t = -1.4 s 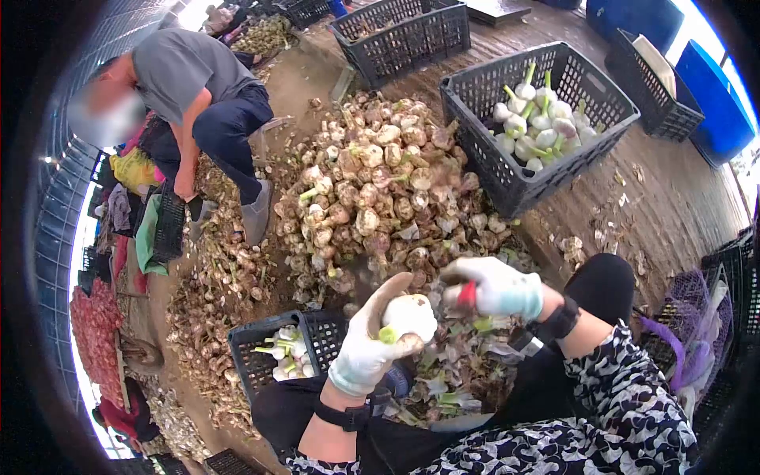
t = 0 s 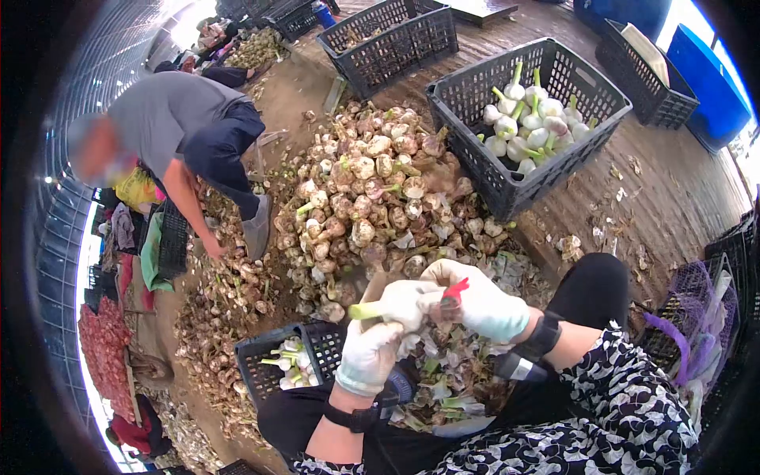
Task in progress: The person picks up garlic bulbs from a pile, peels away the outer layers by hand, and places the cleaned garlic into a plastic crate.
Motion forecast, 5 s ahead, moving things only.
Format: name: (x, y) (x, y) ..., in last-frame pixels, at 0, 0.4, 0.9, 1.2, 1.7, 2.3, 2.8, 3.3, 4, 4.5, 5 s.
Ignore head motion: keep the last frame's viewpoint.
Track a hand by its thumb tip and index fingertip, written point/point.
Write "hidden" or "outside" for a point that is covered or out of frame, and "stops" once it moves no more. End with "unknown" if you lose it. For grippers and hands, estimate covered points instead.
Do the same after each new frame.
white garlic bulb with green stem: (401, 305) (377, 321) (381, 327) (396, 316) (370, 320) hidden hidden hidden hidden hidden hidden
small red-handled knife: (452, 294) (463, 273) (451, 293) (441, 309) (445, 333) (418, 338) (423, 307) (460, 288) (446, 291) (455, 281) (448, 295)
left hand: (399, 331)/(388, 277) (351, 312)/(375, 286) (352, 323)/(381, 294) (367, 297)/(396, 288) (339, 298)/(363, 289) (281, 308)/(297, 289) (310, 304)/(320, 289) (373, 304)/(385, 283) (409, 321)/(383, 287) (392, 311)/(380, 283) (410, 316)/(386, 284)
right hand: (422, 298)/(423, 290) (439, 274)/(422, 281) (424, 309)/(419, 309) (416, 311)/(421, 308) (416, 341)/(411, 275) (419, 338)/(416, 328) (430, 310)/(433, 298) (417, 290)/(413, 276) (413, 295)/(409, 294) stops

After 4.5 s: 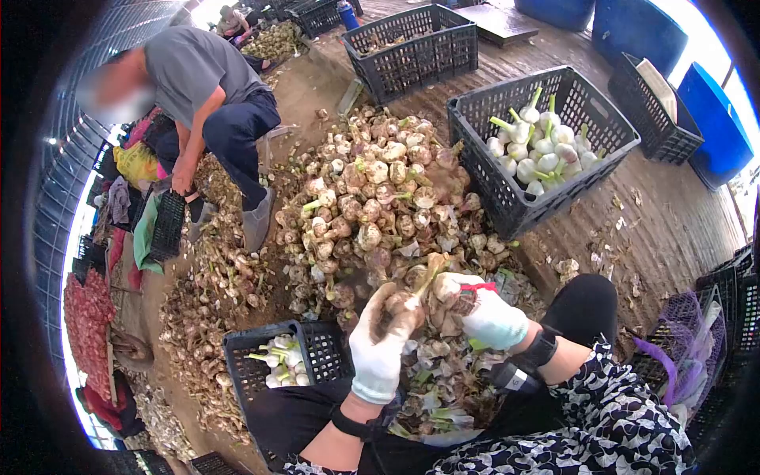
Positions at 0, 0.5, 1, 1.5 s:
small red-handled knife: (470, 291) (463, 304) (458, 312) (480, 291)
brown-skinned garlic bulb with stalk: (403, 308) (411, 308) (408, 318) (419, 330)
left hand: (407, 315)/(394, 287) (422, 322)/(400, 288) (389, 303)/(409, 295) (401, 324)/(415, 301)
right hand: (433, 299)/(423, 302) (432, 301)/(424, 298) (430, 314)/(422, 302) (449, 324)/(440, 315)

